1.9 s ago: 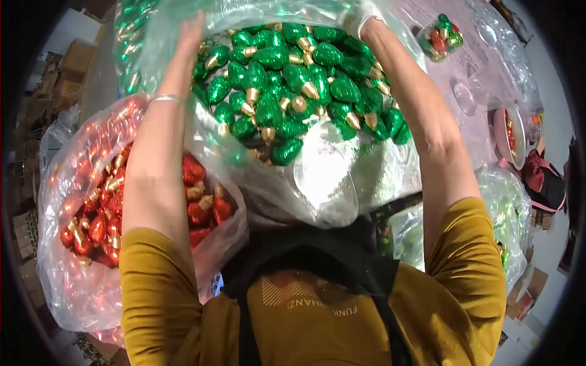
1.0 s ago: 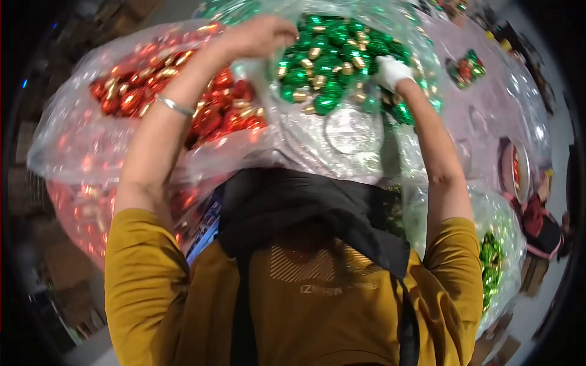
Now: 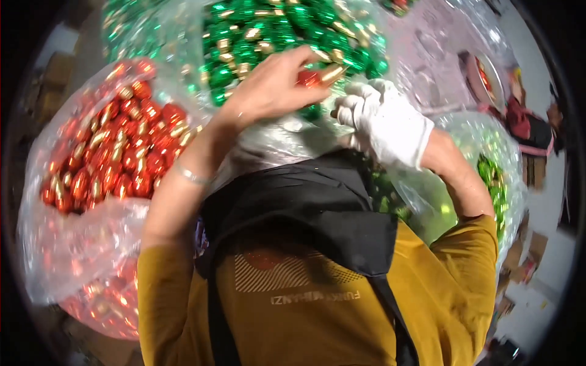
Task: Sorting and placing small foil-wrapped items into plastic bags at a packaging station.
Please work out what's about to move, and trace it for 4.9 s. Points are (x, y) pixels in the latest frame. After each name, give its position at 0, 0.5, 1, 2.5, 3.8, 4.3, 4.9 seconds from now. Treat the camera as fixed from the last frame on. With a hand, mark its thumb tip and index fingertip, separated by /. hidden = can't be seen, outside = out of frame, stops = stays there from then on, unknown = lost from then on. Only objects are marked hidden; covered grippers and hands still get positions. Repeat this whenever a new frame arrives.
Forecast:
clear plastic cylindrical container: (299, 92) (299, 92) (299, 92) (282, 105) (300, 109) (304, 102) (298, 99)
red glitter bulb ornament: (316, 78) (300, 104) (296, 118) stops
dark green glitter bulb ornament: (311, 112) (311, 112) hidden (254, 110) (280, 100) (289, 97) (276, 102)
left hand: (327, 92)/(315, 65) (273, 114)/(289, 88) (283, 106)/(286, 85) (263, 114)/(262, 104) (274, 122)/(271, 116) (280, 114)/(274, 111) (276, 108)/(273, 106)
right hand: (348, 130)/(342, 107) (474, 185)/(475, 181) (465, 188)/(462, 182) (278, 135)/(275, 129) (307, 106)/(304, 102) (325, 116)/(322, 109) (308, 121)/(305, 118)

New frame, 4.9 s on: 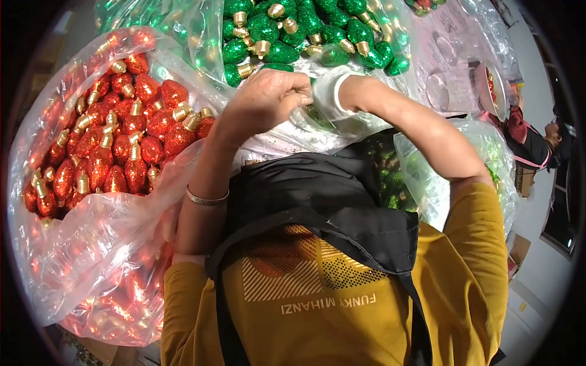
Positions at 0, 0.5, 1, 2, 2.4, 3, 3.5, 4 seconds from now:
clear plastic cylindrical container: (328, 91) (304, 95) (309, 92) (334, 117) (334, 117) (327, 117) (316, 111) (314, 118)
red glitter bulb ornament: hidden hidden hidden hidden (342, 105) (323, 101) (309, 104) (301, 113)
dark green glitter bulb ornament: hidden hidden hidden (374, 57) (361, 64) (331, 80) (323, 98) (333, 112)
lime green glitter bulb ornament: hidden hidden hidden hidden (369, 50) (386, 111) hidden hidden
left hand: (304, 98)/(300, 96) (284, 110)/(282, 100) (333, 129)/(335, 125) (162, 121)/(156, 108) (318, 99)/(329, 58) (314, 144)/(317, 127) (320, 144)/(323, 137) (309, 141)/(313, 134)
right hand: (327, 113)/(322, 109) (494, 182)/(493, 183) (457, 208)/(461, 199) (374, 33)/(379, 26) (345, 23)/(350, 20) (350, 87)/(329, 66) (344, 107)/(328, 86) (342, 96)/(324, 97)

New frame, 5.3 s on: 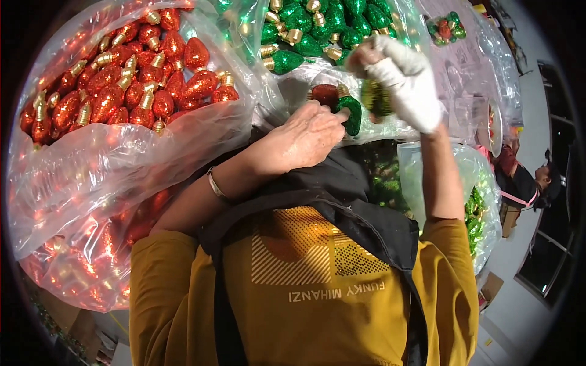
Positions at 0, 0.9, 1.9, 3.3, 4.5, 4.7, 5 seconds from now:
clear plastic cylindrical container: (330, 105) (335, 109) (321, 83) stops
dark green glitter bulb ornament: (349, 113) (349, 123) (333, 84) (333, 84) (333, 84) (333, 84) hidden
lime green glitter bulb ornament: (376, 97) (334, 99) (299, 85) (299, 85) (299, 85) (299, 85) hidden
dark green glitter bulb ornament: hidden hidden hidden hidden (387, 76) (384, 51) (332, 72)
lime green glitter bulb ornament: hidden hidden hidden (367, 101) (376, 103) (407, 96) (385, 101)
left hand: (330, 147)/(329, 143) (324, 154)/(338, 137) (302, 56)/(316, 16) (349, 77)/(362, 65) (305, 67)/(313, 42) (307, 66)/(317, 43) (311, 62)/(319, 45)
right hand: (362, 70)/(353, 60) (356, 107)/(355, 99) (464, 192)/(463, 186) (363, 104)/(365, 98) (371, 100)/(371, 94) (380, 95)/(376, 79) (368, 117)/(355, 99)

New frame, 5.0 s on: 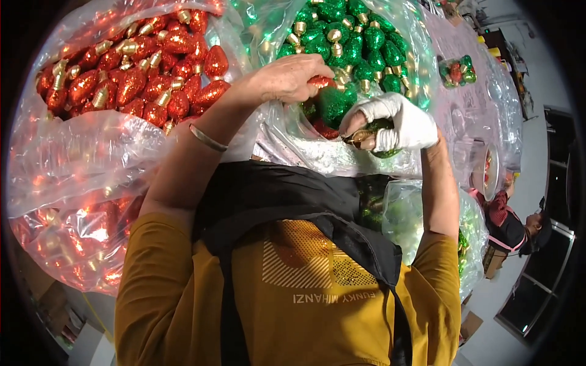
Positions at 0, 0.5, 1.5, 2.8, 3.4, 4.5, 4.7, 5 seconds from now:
clear plastic cylindrical container: (328, 112) (328, 112) (328, 112) (328, 112) (326, 108) (321, 113) (334, 112) (341, 120)
red glitter bulb ornament: (321, 84) (323, 88) (318, 79) (324, 87) (332, 89) (332, 89) (347, 92) (349, 100)
dark green glitter bulb ornament: (336, 105) (316, 113) (322, 101) (325, 116) (327, 123) (330, 126) stops
lime green glitter bulb ornament: (381, 139) (371, 130) (370, 130) hidden hidden hidden (361, 107) (355, 117)
left hand: (318, 91)/(329, 76) (318, 90)/(330, 75) (312, 85)/(322, 66) (318, 75)/(328, 62) (328, 109)/(335, 96) (332, 124)/(345, 94) (334, 121)/(351, 89) (335, 125)/(357, 92)
right hand: (363, 152)/(354, 134) (346, 129)/(338, 121) (354, 104)/(348, 97) (333, 100)/(337, 94) (374, 100)/(380, 97) (347, 116)/(346, 108) (350, 132)/(355, 127) (345, 152)/(347, 146)

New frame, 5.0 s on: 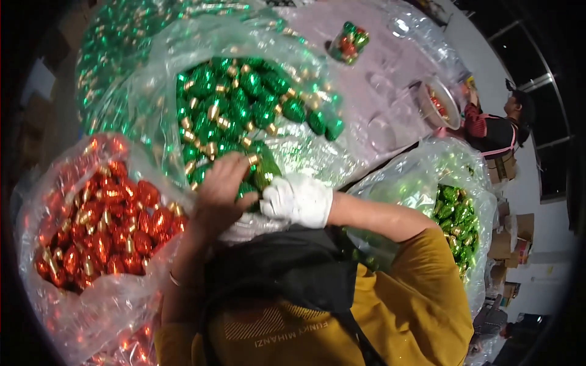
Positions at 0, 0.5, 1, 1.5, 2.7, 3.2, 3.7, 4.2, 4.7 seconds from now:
clear plastic cylindrical container: (255, 183) (276, 167) (374, 56) (349, 10) (345, 17) stops
clear plastic cylindrical container: hidden hidden hidden hidden (280, 220) (276, 197) stops
red glitter bulb ornament: (248, 165) (270, 144) (380, 41) hidden hidden hidden hidden hidden hidden
dark green glitter bulb ornament: (247, 194) (276, 180) (374, 52) (351, 7) hidden hidden hidden hidden hidden
lime green glitter bulb ornament: (266, 171) (296, 161) hidden hidden hidden hidden hidden hidden hidden
red glitter bulb ornament: hidden hidden hidden hidden hidden hidden (187, 156) (255, 188) (277, 196)
dark green glitter bulb ornament: hidden hidden hidden hidden hidden hidden (192, 105) (273, 154) (274, 203)
lime green glitter bulb ornament: hidden hidden hidden hidden hidden hidden hidden (305, 166) (297, 187)
left hand: (252, 192)/(249, 154) (276, 185)/(277, 156) (184, 150)/(176, 128) (141, 147)/(138, 136) (111, 219)/(103, 212) (213, 125)/(198, 107) (205, 119)/(182, 105) (274, 180)/(267, 138) (272, 205)/(274, 178)
right hand: (275, 206)/(272, 201) (300, 195)/(292, 188) (385, 66)/(384, 64) (355, 17)/(361, 11) (297, 195)/(266, 181) (418, 209)/(417, 205) (444, 206)/(446, 194) (306, 179)/(302, 141) (306, 184)/(305, 163)

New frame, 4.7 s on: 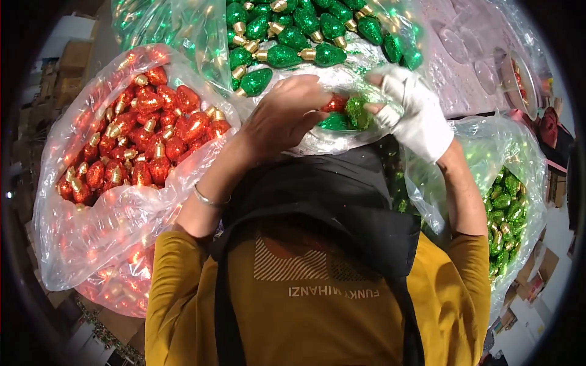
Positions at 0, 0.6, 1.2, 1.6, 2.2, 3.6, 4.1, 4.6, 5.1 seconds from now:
clear plastic cylindrical container: (341, 108) (341, 108) (314, 96) (315, 85) (308, 92) (308, 92) (308, 92) (308, 92) (302, 103)
red glitter bulb ornament: (333, 103) (321, 100) (307, 86) (307, 86) (307, 86) (307, 86) (307, 86) hidden hidden
lime green glitter bulb ornament: (359, 110) (347, 107) hidden hidden (321, 106) stops
red glitter bulb ornament: hidden hidden hidden hidden hidden (168, 88) (302, 70) (316, 85) (297, 94)
left hand: (325, 124)/(333, 92) (300, 117)/(303, 109) (291, 102)/(299, 96) (294, 104)/(301, 98) (248, 96)/(262, 86) (185, 92)/(160, 75) (307, 90)/(299, 48) (313, 90)/(306, 69) (323, 139)/(314, 128)
right hand: (370, 110)/(373, 85) (354, 95)/(356, 94) (328, 100)/(326, 95) (303, 105)/(299, 98) (488, 200)/(488, 194) (501, 191)/(498, 189) (359, 52)/(347, 38) (342, 85)/(349, 80) (327, 86)/(340, 83)

